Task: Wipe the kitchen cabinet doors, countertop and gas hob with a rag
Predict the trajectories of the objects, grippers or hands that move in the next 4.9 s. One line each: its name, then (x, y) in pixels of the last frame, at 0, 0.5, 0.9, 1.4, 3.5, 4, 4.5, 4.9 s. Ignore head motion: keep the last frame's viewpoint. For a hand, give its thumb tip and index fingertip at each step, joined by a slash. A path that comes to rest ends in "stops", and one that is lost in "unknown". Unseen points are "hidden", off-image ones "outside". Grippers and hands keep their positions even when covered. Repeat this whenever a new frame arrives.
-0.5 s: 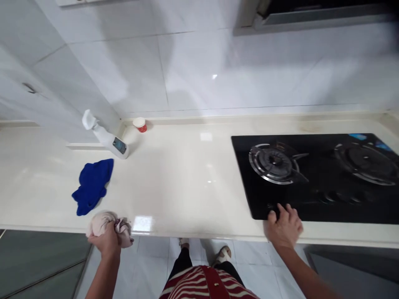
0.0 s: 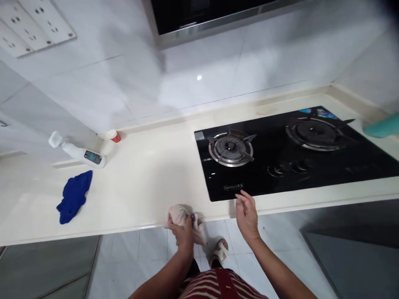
pale pink rag: (186, 222) (230, 220) (284, 218) (221, 179) (355, 153) (304, 153) (275, 135) (256, 124)
right hand: (239, 203)/(235, 197) (320, 267)/(304, 257) (286, 214)/(280, 200) (208, 187)/(212, 177) (344, 151)/(351, 149) (306, 154)/(296, 150) unknown

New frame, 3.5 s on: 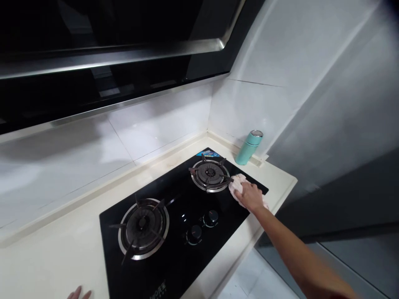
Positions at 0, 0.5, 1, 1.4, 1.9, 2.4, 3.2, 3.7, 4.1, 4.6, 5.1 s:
pale pink rag: (243, 189) (214, 205) (188, 192) (172, 183) (147, 192) (185, 201) (194, 205) (201, 209) (193, 203) (221, 209) (224, 249)
right hand: (236, 190)/(240, 185) (215, 206)/(209, 203) unknown

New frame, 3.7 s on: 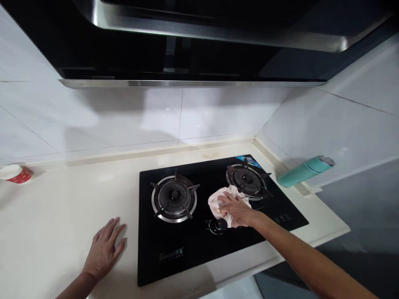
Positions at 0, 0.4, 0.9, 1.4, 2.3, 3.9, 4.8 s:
pale pink rag: (228, 204) (220, 196) (248, 213) (241, 248) (183, 251) (159, 172) (126, 214)
right hand: (235, 224)/(223, 216) (216, 200)/(214, 192) (244, 207)/(242, 202) (231, 243)/(235, 233) (179, 260)/(179, 240) (159, 176)/(157, 170) (121, 231)/(122, 212)

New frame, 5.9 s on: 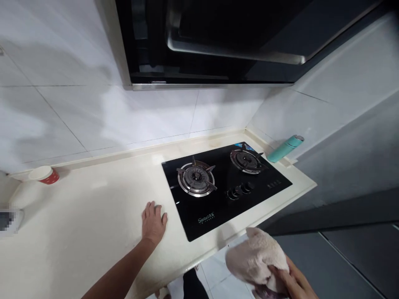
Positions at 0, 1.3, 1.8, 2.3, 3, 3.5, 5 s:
pale pink rag: (258, 261) (173, 199) (219, 241) (278, 219) (170, 254) (169, 220) (169, 224)
left hand: (163, 214)/(160, 207) (158, 213)/(157, 206) (157, 213)/(159, 207) (158, 213)/(160, 205) (151, 214)/(152, 208) (161, 236)/(161, 225) (176, 230)/(177, 214)
right hand: (268, 260)/(262, 246) (163, 198)/(165, 186) (223, 238)/(223, 228) (283, 214)/(286, 210) (176, 253)/(171, 236) (174, 215)/(174, 204) (197, 215)/(199, 206)

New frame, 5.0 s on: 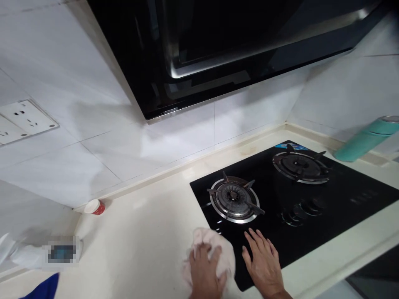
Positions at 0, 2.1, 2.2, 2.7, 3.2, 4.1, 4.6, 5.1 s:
pale pink rag: (210, 257) (104, 258) (104, 257) (206, 262) (150, 244) outside outside outside
left hand: (221, 267)/(218, 246) (110, 244)/(100, 248) (110, 248)/(99, 249) (225, 284)/(219, 258) (161, 239)/(154, 228) outside outside outside
right hand: (245, 247)/(244, 233) (247, 252)/(247, 237) (247, 252)/(246, 237) (248, 252)/(247, 238) (249, 251)/(248, 238) (250, 252)/(248, 238) (250, 248)/(246, 236) outside

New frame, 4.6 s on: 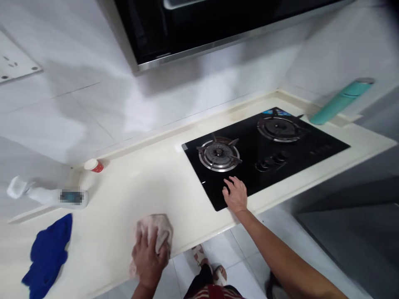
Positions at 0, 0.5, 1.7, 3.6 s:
pale pink rag: (153, 239) (213, 221) (212, 219) (194, 232)
left hand: (160, 242)/(157, 229) (220, 231)/(224, 217) (165, 211)/(161, 201) (164, 209)/(160, 199)
right hand: (226, 187)/(224, 181) (250, 255)/(245, 252) (205, 238)/(206, 212) (196, 233)/(193, 219)

